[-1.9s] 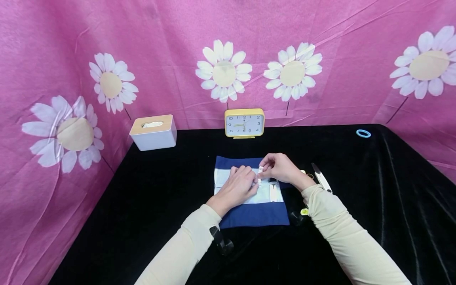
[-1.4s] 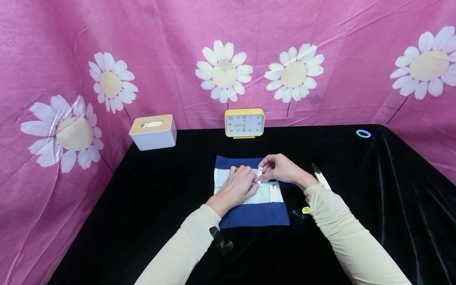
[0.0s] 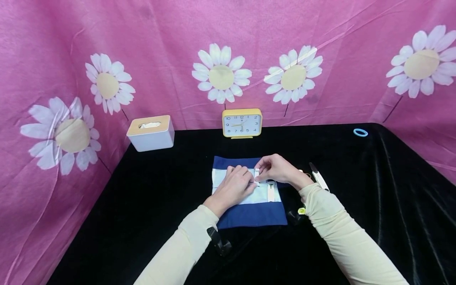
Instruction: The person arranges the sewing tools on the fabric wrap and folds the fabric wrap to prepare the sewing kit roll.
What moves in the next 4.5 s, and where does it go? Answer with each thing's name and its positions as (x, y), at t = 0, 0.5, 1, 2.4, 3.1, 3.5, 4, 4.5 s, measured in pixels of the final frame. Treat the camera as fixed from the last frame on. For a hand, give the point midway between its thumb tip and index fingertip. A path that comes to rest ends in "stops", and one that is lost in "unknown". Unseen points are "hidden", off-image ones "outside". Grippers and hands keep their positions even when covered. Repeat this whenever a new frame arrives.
left hand: (258, 185) (258, 186) (258, 186) (251, 188) (247, 187) (247, 186) (247, 186) (251, 187)
right hand: (261, 177) (261, 173) (261, 175) (263, 168) (284, 155) (310, 155) (316, 159) (316, 167)

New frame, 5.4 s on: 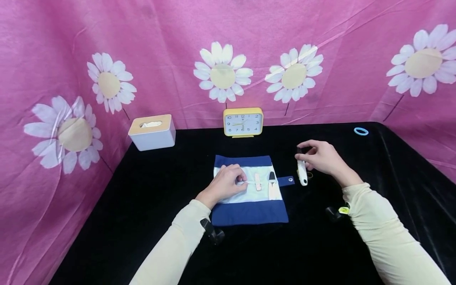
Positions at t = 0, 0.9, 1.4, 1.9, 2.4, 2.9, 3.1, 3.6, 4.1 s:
white thread snips with black cap: (301, 169) (255, 162) (252, 166) (251, 171) (248, 182) (249, 186) stops
right hand: (303, 153) (261, 148) (258, 152) (255, 158) (250, 169) (251, 173) stops

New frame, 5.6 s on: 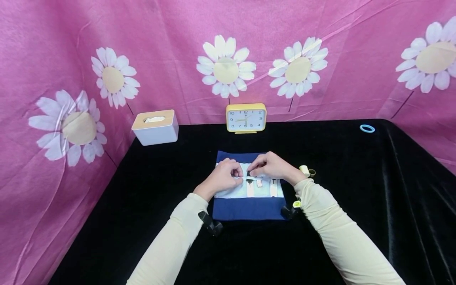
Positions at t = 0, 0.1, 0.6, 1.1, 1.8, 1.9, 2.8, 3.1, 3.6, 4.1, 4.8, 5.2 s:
gold thimble ring: (312, 172) (312, 172) (312, 172) (312, 172) (312, 172) (312, 172) (311, 170) (311, 169) (309, 167) (300, 161) (248, 167) (242, 172)
right hand: (254, 173) (255, 173) (256, 165) (299, 152) (316, 168) (316, 169) (319, 171) (319, 170) (318, 168) (306, 161) (253, 168) (247, 172)

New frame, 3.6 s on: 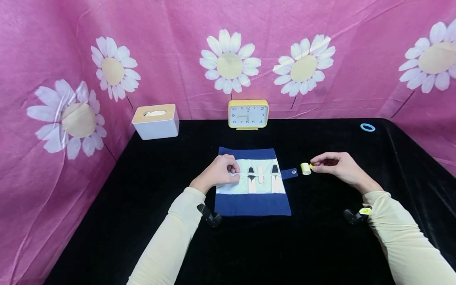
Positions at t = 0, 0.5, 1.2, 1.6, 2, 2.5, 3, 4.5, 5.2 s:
gold thimble ring: (311, 165) (303, 160) (251, 165) (244, 169) (242, 169) (242, 170) (241, 171) (238, 176) (238, 176)
left hand: (242, 177) (242, 175) (242, 174) (242, 175) (242, 175) (242, 175) (241, 175) (229, 177) (229, 177)
right hand: (320, 166) (308, 159) (255, 166) (249, 169) (248, 169) (248, 170) (247, 172) (246, 176) (246, 177)

